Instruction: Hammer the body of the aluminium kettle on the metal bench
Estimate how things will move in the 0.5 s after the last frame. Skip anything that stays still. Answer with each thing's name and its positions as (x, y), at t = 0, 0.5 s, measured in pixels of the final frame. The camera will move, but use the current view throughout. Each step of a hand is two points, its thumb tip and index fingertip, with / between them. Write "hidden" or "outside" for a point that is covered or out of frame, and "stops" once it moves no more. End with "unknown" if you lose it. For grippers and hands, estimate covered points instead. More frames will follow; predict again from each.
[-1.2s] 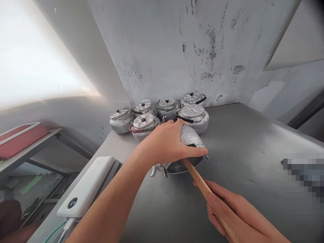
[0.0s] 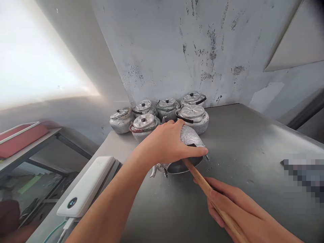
right hand: (205, 189)/(224, 217) (201, 190)/(213, 213)

